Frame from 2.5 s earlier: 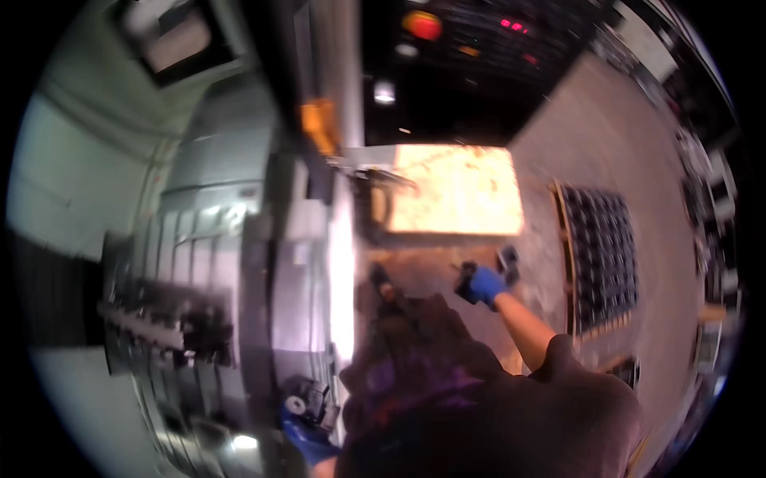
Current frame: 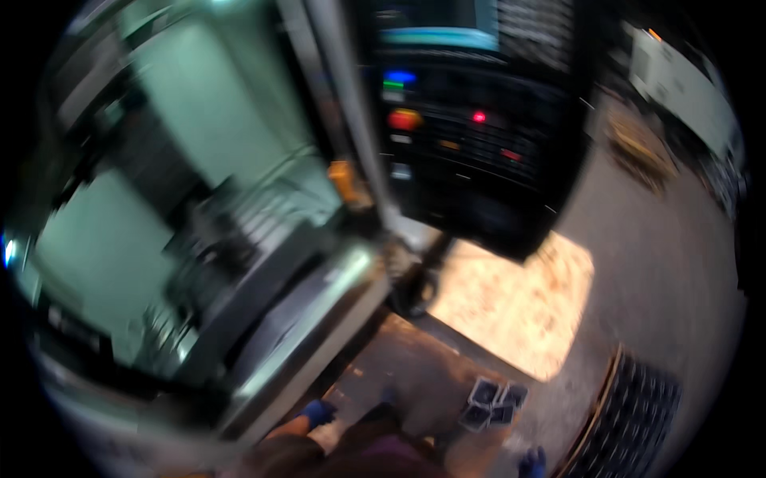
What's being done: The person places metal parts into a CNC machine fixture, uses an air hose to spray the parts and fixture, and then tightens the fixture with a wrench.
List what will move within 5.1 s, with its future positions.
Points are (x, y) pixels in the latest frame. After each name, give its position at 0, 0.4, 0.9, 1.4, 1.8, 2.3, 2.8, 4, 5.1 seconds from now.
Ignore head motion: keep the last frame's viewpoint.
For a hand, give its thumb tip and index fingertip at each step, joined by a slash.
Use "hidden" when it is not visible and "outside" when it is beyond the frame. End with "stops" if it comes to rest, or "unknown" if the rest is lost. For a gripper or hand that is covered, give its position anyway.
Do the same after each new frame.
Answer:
dark square flanged metal housing: hidden (197, 240) (197, 240) (197, 240) (197, 240) (197, 240) (207, 241) (190, 217) (221, 191)
left hand: (334, 410)/(338, 411) (323, 385)/(323, 387) (284, 425)/(285, 426) (189, 250)/(180, 250) (206, 242)/(200, 242) (204, 241)/(200, 238) (202, 239)/(206, 240) (197, 236)/(202, 239) (182, 243)/(177, 243)
right hand: (526, 472)/(528, 459) (455, 405)/(454, 395) (398, 344)/(400, 347) (208, 240)/(212, 230) (208, 242)/(209, 230) (205, 241)/(205, 229) (207, 242)/(207, 229) (186, 221)/(186, 219) (223, 193)/(224, 195)

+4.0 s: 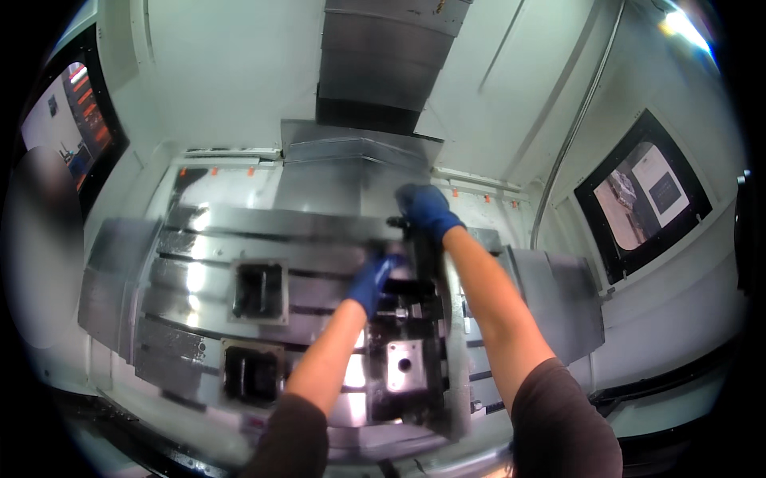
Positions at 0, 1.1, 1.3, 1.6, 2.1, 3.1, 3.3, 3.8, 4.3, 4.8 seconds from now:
dark square flanged metal housing: (413, 203) (528, 296) (496, 284) (476, 278) (488, 279) stops
dark square flanged metal housing: (405, 366) (405, 366) (394, 357) (388, 363) (340, 385) (481, 353) (489, 355) stops
orange air gun with long nozzle: (592, 468) (592, 468) (592, 468) (592, 468) (592, 468) (592, 468) (592, 468) (592, 468) (578, 468) outside
left hand: (398, 260)/(394, 256) (408, 356)/(385, 316) (403, 363)/(384, 338) (390, 365)/(377, 340) (314, 400)/(324, 382) outside outside/(353, 471) outside outside outside/(537, 475)
right hand: (400, 203)/(400, 193) (531, 309)/(526, 308) (502, 294)/(503, 292) (482, 286)/(480, 289) (453, 453)/(463, 402) (485, 373)/(483, 368) (504, 401)/(509, 386) (546, 460)/(551, 460) outside/(531, 476) outside

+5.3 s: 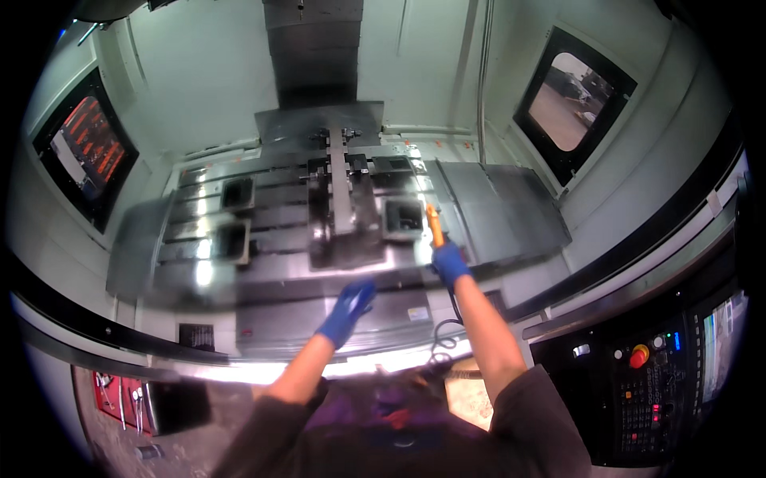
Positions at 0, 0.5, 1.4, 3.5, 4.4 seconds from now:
orange air gun with long nozzle: (434, 226) (427, 227) (435, 238) (414, 335) (413, 243)
left hand: (364, 293)/(368, 283) (270, 442)/(276, 442) (275, 406)/(280, 407) (294, 410)/(294, 406) (345, 208)/(324, 199)
right hand: (435, 250)/(433, 243) (428, 248)/(427, 245) (433, 262)/(430, 262) (405, 354)/(406, 347) (400, 264)/(398, 266)

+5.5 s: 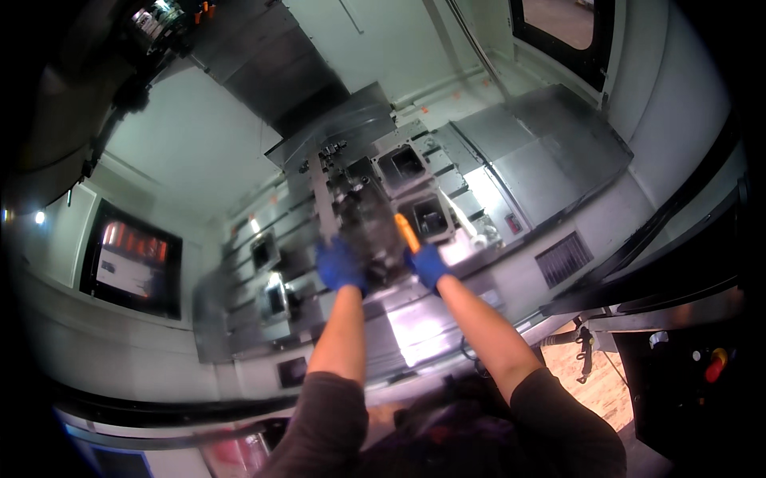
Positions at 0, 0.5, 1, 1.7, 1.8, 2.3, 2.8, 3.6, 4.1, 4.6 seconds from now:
orange air gun with long nozzle: (408, 233) (461, 297) (485, 362) (459, 369) (450, 352) (377, 233) (490, 310) (490, 269) (460, 250) (447, 248)
left hand: (348, 236)/(331, 239) (334, 239)/(332, 246) (323, 254)/(326, 250) (383, 434)/(388, 438) (375, 422)/(386, 425) (374, 394)/(385, 394) (343, 319)/(325, 304) (352, 276)/(351, 256) (347, 260)/(337, 244) (352, 278)/(344, 250)
right hand: (405, 250)/(411, 257) (460, 324)/(460, 311) (492, 386)/(486, 380) (465, 389)/(466, 366) (456, 376)/(458, 353) (381, 264)/(387, 254) (499, 338)/(497, 326) (502, 292)/(495, 286) (470, 275)/(461, 268) (455, 268)/(452, 267)

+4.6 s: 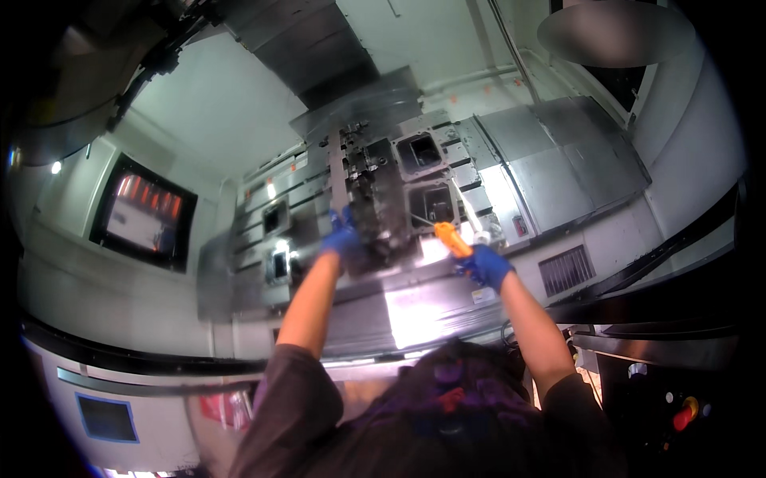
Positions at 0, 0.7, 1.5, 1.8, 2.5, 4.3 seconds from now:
orange air gun with long nozzle: (451, 239) (440, 232) (432, 230) (414, 206) (413, 186) (410, 378)
left hand: (356, 253)/(352, 225) (368, 246)/(344, 212) (365, 244)/(343, 213) (362, 253)/(345, 214) (360, 265)/(340, 218) (341, 374)/(344, 379)
right hand: (455, 260)/(453, 258) (440, 252)/(436, 252) (434, 255)/(433, 248) (414, 231)/(414, 225) (413, 203)/(414, 205) (400, 410)/(411, 399)

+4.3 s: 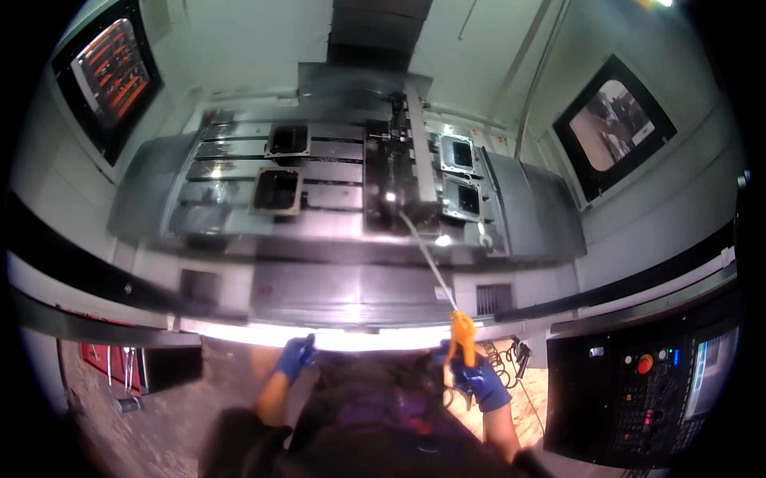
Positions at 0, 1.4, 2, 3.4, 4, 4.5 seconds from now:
orange air gun with long nozzle: (462, 335) (416, 352) (375, 275) (378, 311) (379, 268) (385, 218)
left hand: (312, 339)/(314, 345) (90, 335)/(64, 314) (88, 322)/(89, 291) (95, 303)/(94, 273) (101, 304)/(99, 273) (104, 300)/(100, 270)
right hand: (454, 367)/(451, 360) (406, 371)/(408, 370) (361, 291)/(372, 290) (360, 328)/(383, 322) (363, 286)/(378, 291) (373, 235)/(381, 250)

